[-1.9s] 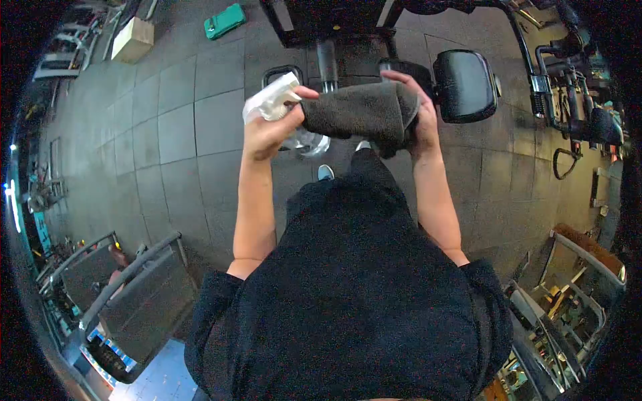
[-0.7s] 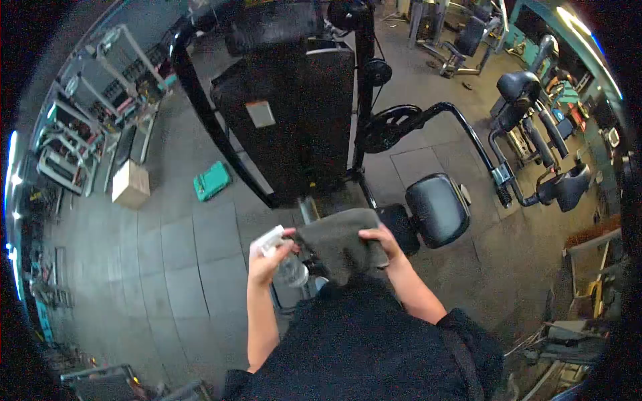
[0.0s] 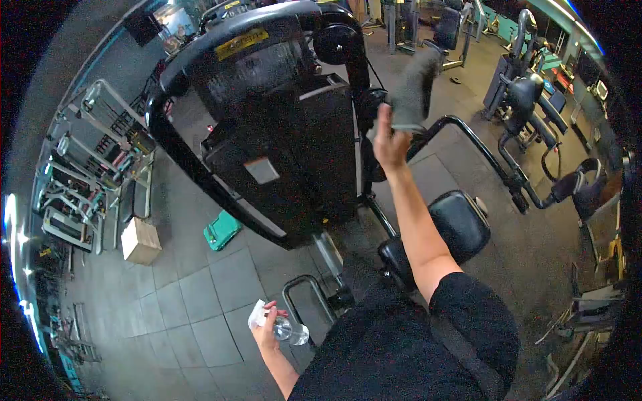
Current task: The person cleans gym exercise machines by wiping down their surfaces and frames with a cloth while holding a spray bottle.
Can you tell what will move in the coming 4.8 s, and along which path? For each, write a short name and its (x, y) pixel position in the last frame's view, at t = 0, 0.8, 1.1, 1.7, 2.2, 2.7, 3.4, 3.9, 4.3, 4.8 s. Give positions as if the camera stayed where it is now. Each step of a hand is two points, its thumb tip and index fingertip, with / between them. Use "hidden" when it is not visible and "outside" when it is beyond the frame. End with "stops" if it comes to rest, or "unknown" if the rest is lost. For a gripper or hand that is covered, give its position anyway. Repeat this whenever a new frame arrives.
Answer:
dark gray cloth: (412, 92) (344, 59) (341, 42) (355, 56) (358, 61) (357, 53) (370, 71) (375, 107) (381, 90) (388, 92)
clear spray bottle with white trigger: (280, 325) (273, 219) (272, 218) (275, 222) (275, 215) (275, 214) (275, 220) (278, 217) stops
left hand: (276, 308)/(274, 303) (269, 201)/(269, 201) (272, 202)/(271, 201) (272, 204)/(271, 204) (274, 196)/(273, 197) (275, 194)/(274, 196) (272, 201)/(269, 201) (274, 197)/(272, 199) stops
right hand: (377, 108)/(389, 89) (319, 83)/(322, 59) (327, 56)/(331, 35) (336, 58)/(354, 45) (343, 56)/(359, 45) (334, 55)/(353, 38) (374, 67)/(373, 65) (390, 105)/(390, 96) (386, 78)/(383, 84) (391, 81)/(384, 88)

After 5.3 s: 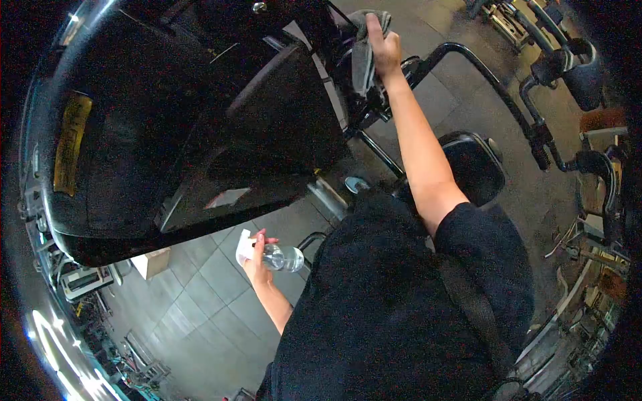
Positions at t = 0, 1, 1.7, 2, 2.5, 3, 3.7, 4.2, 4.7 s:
dark gray cloth: (364, 46) (352, 103) (344, 70) (328, 55) (304, 1) (299, 13) (299, 15) (331, 15) (356, 26)
clear spray bottle with white trigger: (271, 256) (272, 254) (271, 252) (271, 248) (269, 241) (270, 240) (274, 251) stops
left hand: (261, 235)/(261, 231) (260, 235)/(260, 230) (260, 235)/(261, 233) (257, 231)/(260, 229) (252, 224)/(255, 222) (252, 226)/(255, 224) (256, 236)/(258, 233) stops
right hand: (369, 27)/(368, 39) (377, 71)/(361, 63) (335, 86)/(333, 75) (319, 74)/(329, 65) (290, 28)/(286, 13) (280, 18)/(274, 10) (293, 20)/(287, 10) (323, 44)/(302, 31) (347, 18)/(379, 1)

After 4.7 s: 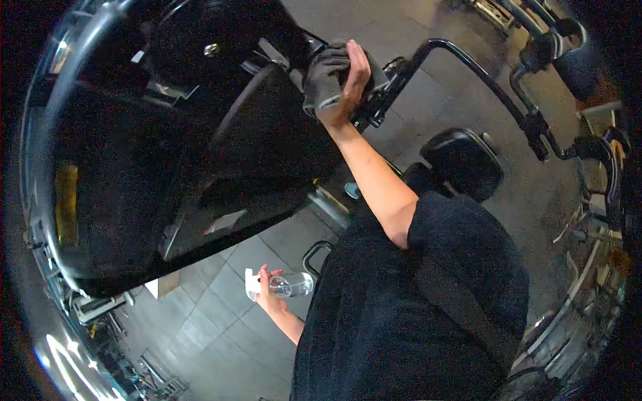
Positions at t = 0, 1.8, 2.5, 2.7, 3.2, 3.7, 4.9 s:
dark gray cloth: (331, 78) (391, 113) (347, 139) (348, 139) (401, 75) (310, 44) (69, 166)
right hand: (321, 69)/(352, 46) (404, 99)/(388, 81) (357, 132)/(347, 126) (362, 129)/(353, 122) (411, 69)/(404, 58) (286, 45)/(287, 23) (77, 167)/(61, 150)

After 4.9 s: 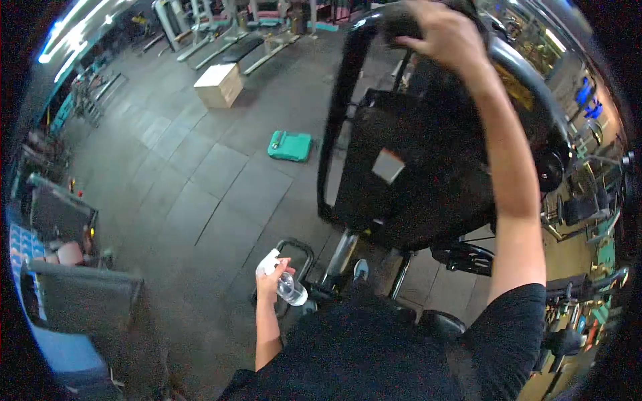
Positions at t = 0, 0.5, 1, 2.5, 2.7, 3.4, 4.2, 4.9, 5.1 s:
dark gray cloth: (403, 24) hidden hidden (388, 350) (390, 338) (428, 386) (389, 342) outside outside
clear spray bottle with white trigger: (283, 281) (291, 263) (299, 248) (295, 234) (293, 231) (298, 234) (295, 228) (424, 217) (441, 236)

